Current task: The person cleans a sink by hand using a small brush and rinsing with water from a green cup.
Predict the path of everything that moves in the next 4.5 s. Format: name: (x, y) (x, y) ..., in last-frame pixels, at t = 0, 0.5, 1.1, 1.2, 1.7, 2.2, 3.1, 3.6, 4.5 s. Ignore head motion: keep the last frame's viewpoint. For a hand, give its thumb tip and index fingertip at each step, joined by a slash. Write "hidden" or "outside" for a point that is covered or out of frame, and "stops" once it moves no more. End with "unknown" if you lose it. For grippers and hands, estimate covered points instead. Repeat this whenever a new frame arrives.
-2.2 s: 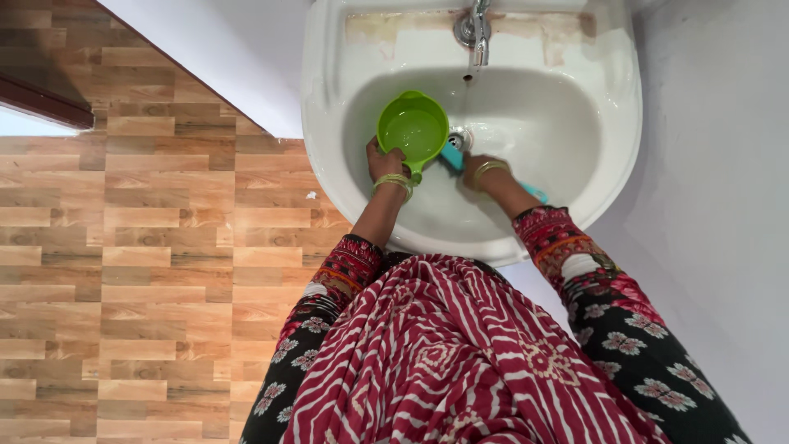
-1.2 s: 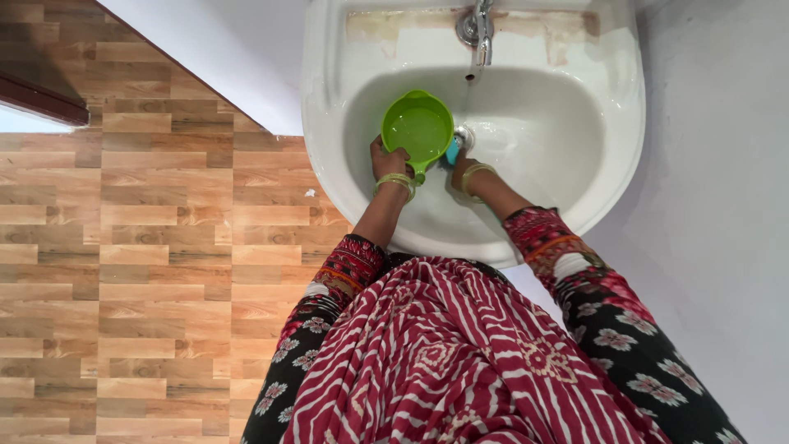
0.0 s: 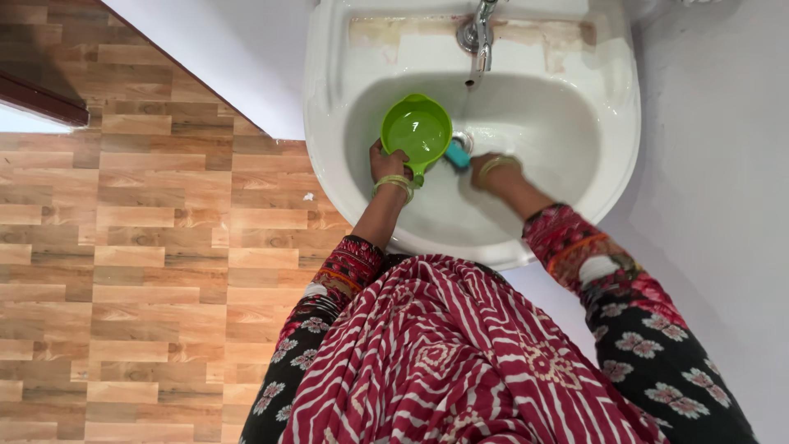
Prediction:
green plastic cup: (417, 132) (417, 129) (422, 132) (420, 131) (405, 124) (396, 122) (421, 131) (439, 135) (433, 147)
turquoise scrub brush: (486, 175) (501, 163) (501, 161) (473, 181) (467, 172) (461, 167) (455, 201) (496, 192) (493, 178)
left hand: (406, 157)/(385, 137) (405, 156)/(385, 136) (411, 159)/(389, 136) (410, 156)/(388, 134) (396, 151)/(372, 128) (389, 150)/(363, 129) (403, 159)/(382, 129) (422, 160)/(403, 134) (425, 175)/(402, 156)
right hand: (482, 174)/(484, 169) (496, 168)/(494, 152) (473, 179)/(480, 157) (465, 182)/(472, 158) (458, 178)/(463, 162) (454, 177)/(460, 148) (455, 209)/(440, 186) (487, 202)/(477, 185) (484, 188)/(487, 164)

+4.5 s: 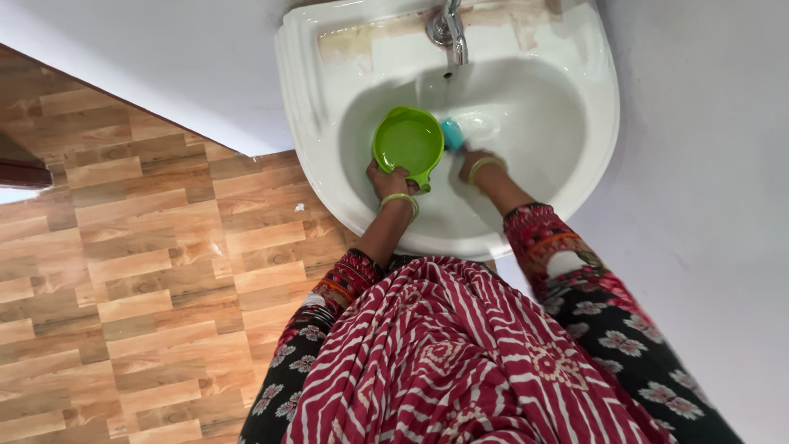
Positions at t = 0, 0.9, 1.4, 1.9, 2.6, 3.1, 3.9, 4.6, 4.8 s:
turquoise scrub brush: (473, 163) (471, 162) (463, 172) (483, 161) (463, 170) (489, 160) (477, 161) (486, 154) (467, 160)
right hand: (466, 175)/(465, 150) (464, 167)/(460, 150) (464, 175)/(456, 154) (474, 173)/(474, 153) (462, 182)/(455, 151) (475, 172)/(479, 137) (472, 169)/(473, 140) (470, 167)/(484, 131) (462, 170)/(459, 138)

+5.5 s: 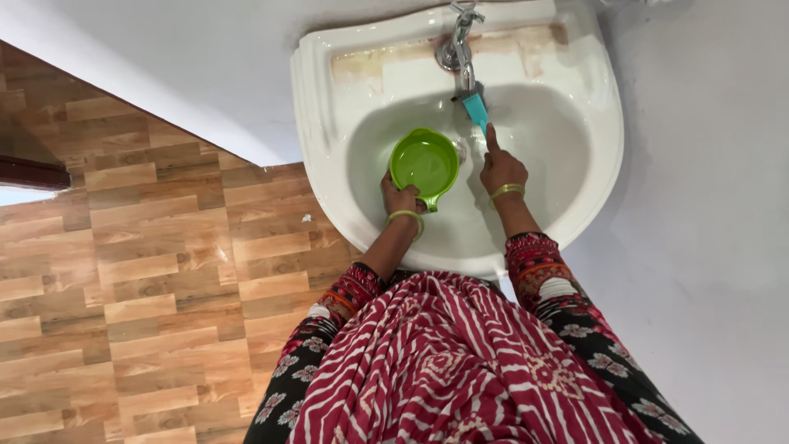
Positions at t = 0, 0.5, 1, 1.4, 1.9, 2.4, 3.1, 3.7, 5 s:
green plastic cup: (424, 164) (424, 163) (413, 156) (420, 153) (415, 154) stops
turquoise scrub brush: (493, 148) (485, 152) (482, 150) (485, 149) (486, 156) (489, 151) (488, 163) (488, 163) (489, 152)
left hand: (416, 191)/(394, 168) (414, 189)/(394, 166) (404, 184)/(384, 164) (409, 180)/(388, 159) (405, 180)/(387, 161) stops
right hand: (490, 158)/(492, 124) (483, 165)/(478, 132) (483, 163)/(477, 141) (485, 162)/(473, 132) (487, 162)/(476, 139) (489, 157)/(482, 139) (485, 162)/(475, 141) (482, 163)/(470, 139) (489, 156)/(480, 133)

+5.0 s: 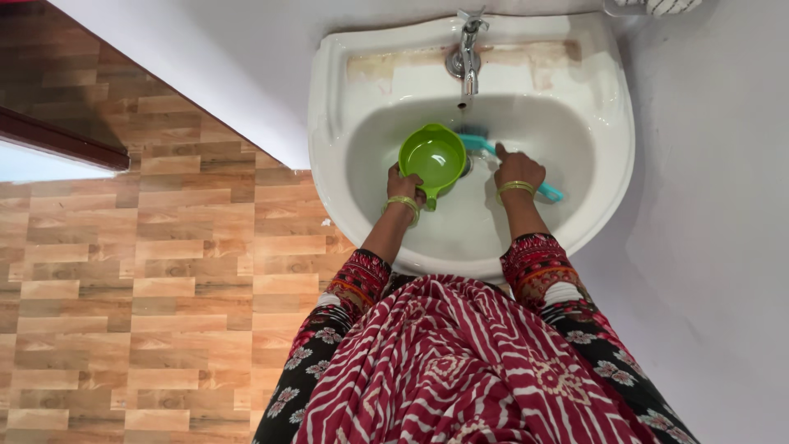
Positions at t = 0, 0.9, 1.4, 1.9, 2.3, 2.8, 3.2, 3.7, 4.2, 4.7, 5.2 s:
green plastic cup: (433, 159) (434, 162) (435, 158) (434, 160) (422, 168) (425, 168) (431, 169) (449, 154) (439, 153) (418, 148) (414, 148)
turquoise scrub brush: (507, 162) (505, 171) (502, 158) (497, 157) (493, 151) (484, 160) (482, 156) (495, 178) (492, 194) (523, 184) (483, 194)
left hand: (419, 181)/(403, 162) (421, 182)/(405, 163) (421, 180)/(405, 161) (420, 183)/(403, 164) (412, 188)/(395, 170) (416, 191)/(395, 162) (417, 192)/(398, 161) (432, 178)/(421, 147) (426, 178)/(408, 149) (406, 174)/(387, 141) (400, 172)/(383, 139)
right hand: (506, 166)/(498, 143) (504, 171)/(496, 151) (501, 164)/(493, 147) (497, 165)/(491, 140) (491, 162)/(484, 141) (480, 161)/(463, 142) (479, 156)/(464, 139) (491, 185)/(490, 163) (484, 190)/(486, 178) (516, 190)/(521, 167) (473, 194)/(480, 174)

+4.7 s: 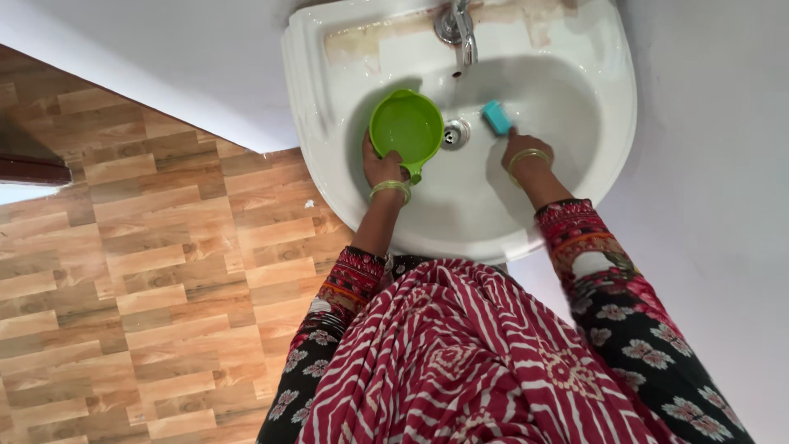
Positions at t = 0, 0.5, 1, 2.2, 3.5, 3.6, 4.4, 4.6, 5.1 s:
green plastic cup: (406, 128) (402, 130) (404, 129) (418, 143) stops
turquoise scrub brush: (519, 148) (478, 164) (436, 174) (521, 186) (468, 158) (489, 144) (461, 155) (489, 144) (499, 146)
left hand: (397, 158)/(372, 125) (391, 158)/(367, 124) (389, 158)/(366, 122) (403, 170)/(384, 136) (407, 172)/(383, 144) stops
right hand: (514, 155)/(515, 129) (468, 165)/(473, 142) (433, 179)/(431, 168) (497, 201)/(520, 195) (468, 166)/(462, 145) (480, 158)/(480, 133) (459, 168)/(463, 143) (484, 158)/(484, 123) (483, 151)/(487, 128)

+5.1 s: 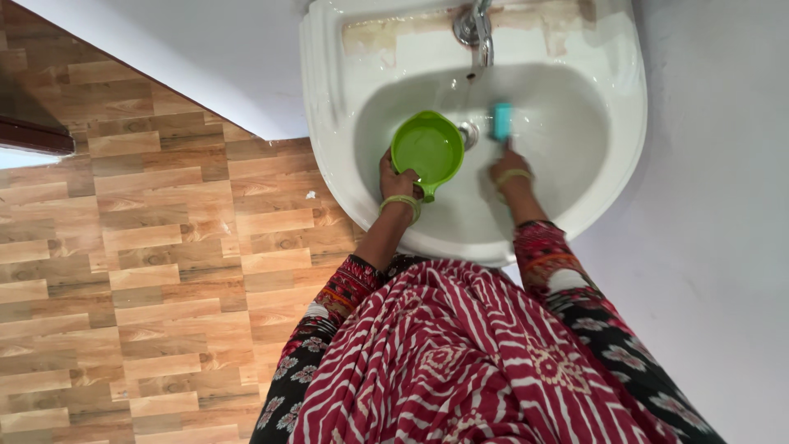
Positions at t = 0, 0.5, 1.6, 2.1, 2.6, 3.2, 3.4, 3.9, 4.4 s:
green plastic cup: (428, 149) (430, 149) (486, 125) (478, 122) (472, 123) (471, 127) (471, 128) (487, 120) (506, 103)
turquoise scrub brush: (507, 158) (479, 161) (586, 77) (512, 56) (537, 53) (579, 57) (514, 59) (569, 59) (606, 60)
left hand: (415, 176)/(395, 148) (417, 179)/(397, 148) (468, 154)/(449, 121) (459, 152)/(438, 118) (455, 153)/(435, 120) (455, 155)/(435, 122) (455, 157)/(434, 125) (467, 150)/(449, 115) (487, 133)/(466, 95)
right hand: (490, 162)/(497, 139) (476, 164)/(476, 136) (568, 90)/(574, 83) (519, 73)/(525, 64) (530, 65)/(542, 56) (553, 58)/(566, 53) (516, 65)/(520, 63) (557, 72)/(564, 67) (583, 69)/(586, 65)

